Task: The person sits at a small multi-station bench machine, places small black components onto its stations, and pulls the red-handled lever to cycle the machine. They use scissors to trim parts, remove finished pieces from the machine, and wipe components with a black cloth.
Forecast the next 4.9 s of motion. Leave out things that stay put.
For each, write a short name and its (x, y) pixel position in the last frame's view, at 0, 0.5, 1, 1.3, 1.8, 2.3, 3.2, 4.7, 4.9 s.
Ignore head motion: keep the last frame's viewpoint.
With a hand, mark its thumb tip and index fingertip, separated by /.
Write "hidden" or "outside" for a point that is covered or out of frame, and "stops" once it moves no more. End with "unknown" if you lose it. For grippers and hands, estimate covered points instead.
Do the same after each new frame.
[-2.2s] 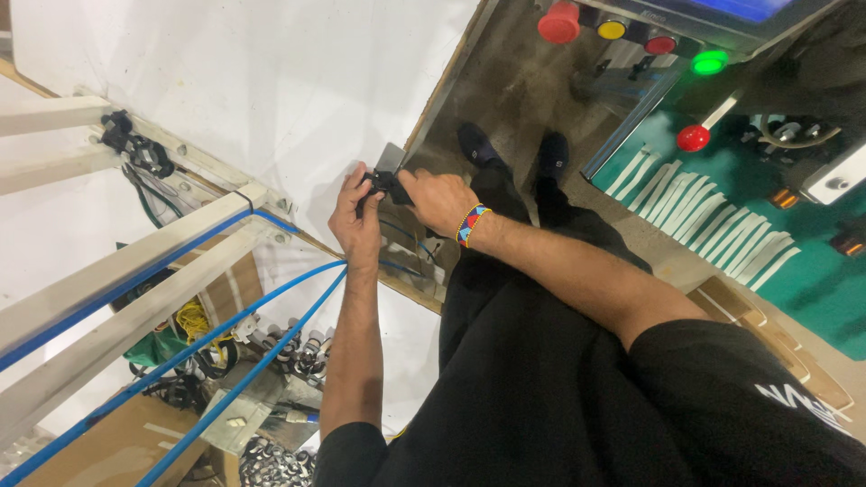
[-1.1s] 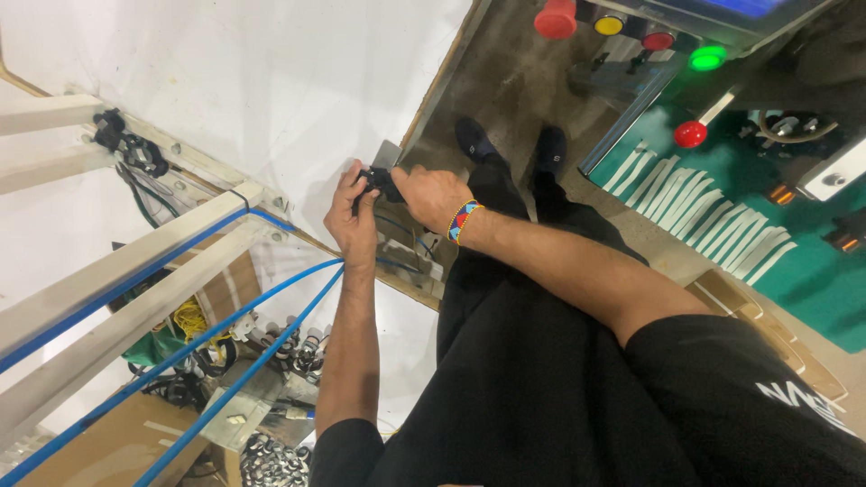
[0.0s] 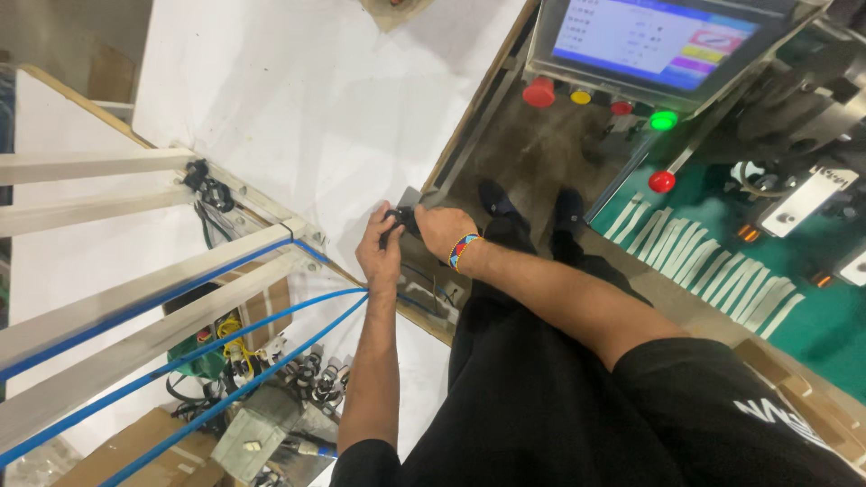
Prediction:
black cloth: (413, 222) (417, 179) (364, 167) stops
small round black and copper component: (395, 216) (371, 175) (383, 77) (404, 92) stops
left hand: (401, 216)/(393, 207) (376, 173)/(363, 166) (392, 78)/(377, 61) (435, 120)/(419, 107) (594, 278)/(571, 275) (658, 303)/(647, 294) outside outside outside
right hand: (419, 223)/(421, 216) (399, 178)/(421, 145) (438, 230)/(417, 209) (593, 252)/(596, 237) outside outside outside outside outside

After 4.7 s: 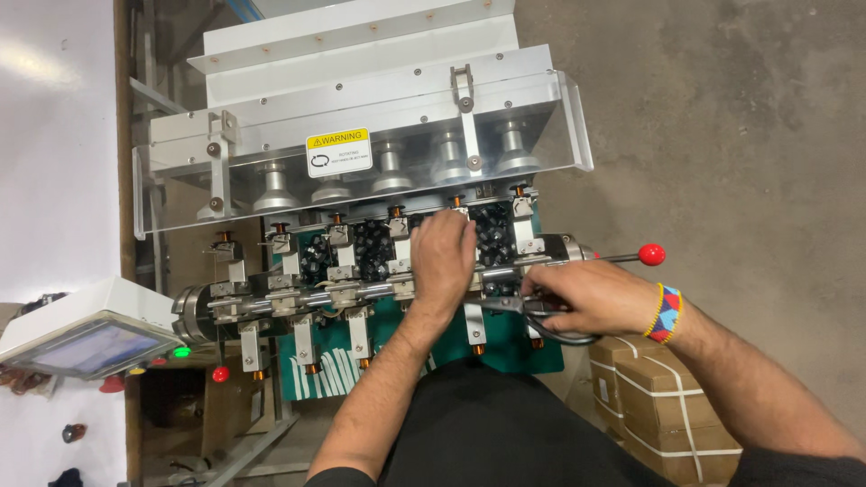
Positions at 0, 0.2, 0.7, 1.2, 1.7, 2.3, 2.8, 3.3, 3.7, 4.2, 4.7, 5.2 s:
black-handled scissors: (530, 308) (535, 337) (439, 272) (480, 338) (379, 276) (421, 341) (326, 280) (368, 347) (299, 290) (298, 337) (476, 380) hidden
left hand: (469, 226)/(463, 226) (491, 229)/(485, 230) (402, 239)/(394, 242) (431, 235)/(426, 233) (343, 246)/(338, 249) (377, 246)/(375, 242) (297, 248)/(290, 252) (320, 245)/(319, 244) (239, 254)/(237, 258) (254, 257)/(252, 257) (280, 254)/(275, 248) (392, 322)/(387, 314)
right hand: (546, 324)/(527, 288) (560, 356)/(531, 318) (457, 297)/(453, 255) (502, 356)/(477, 320) (396, 299)/(391, 259) (442, 360)/(419, 320) (342, 303)/(337, 261) (386, 363)/(367, 328) (316, 320)/(313, 273) (313, 354)/(300, 320) (467, 385)/(475, 363) (479, 274)/(481, 248)

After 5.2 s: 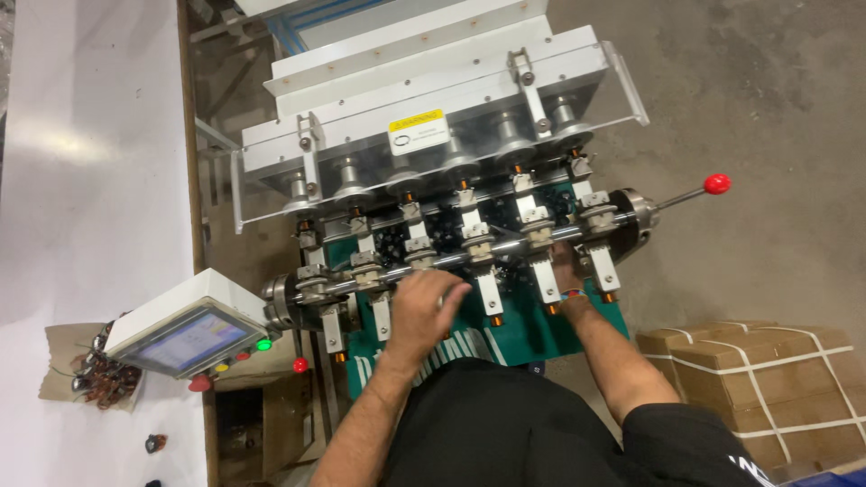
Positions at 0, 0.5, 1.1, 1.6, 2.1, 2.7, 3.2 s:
small copper-wound bobbin: (609, 296) (609, 296) (605, 303) (549, 346) (441, 369) (476, 363) (517, 369)
left hand: (468, 288)/(461, 283) (580, 292)/(577, 291) (584, 332)/(581, 332) (521, 379)/(518, 350) (449, 378)/(448, 355) (476, 367)/(479, 344) (504, 376)/(503, 352)
right hand: (529, 257)/(527, 233) (553, 367)/(548, 357) (590, 290)/(574, 306) (553, 331)/(553, 359) (470, 357)/(469, 388) (488, 381)/(483, 391) (524, 361)/(524, 360)

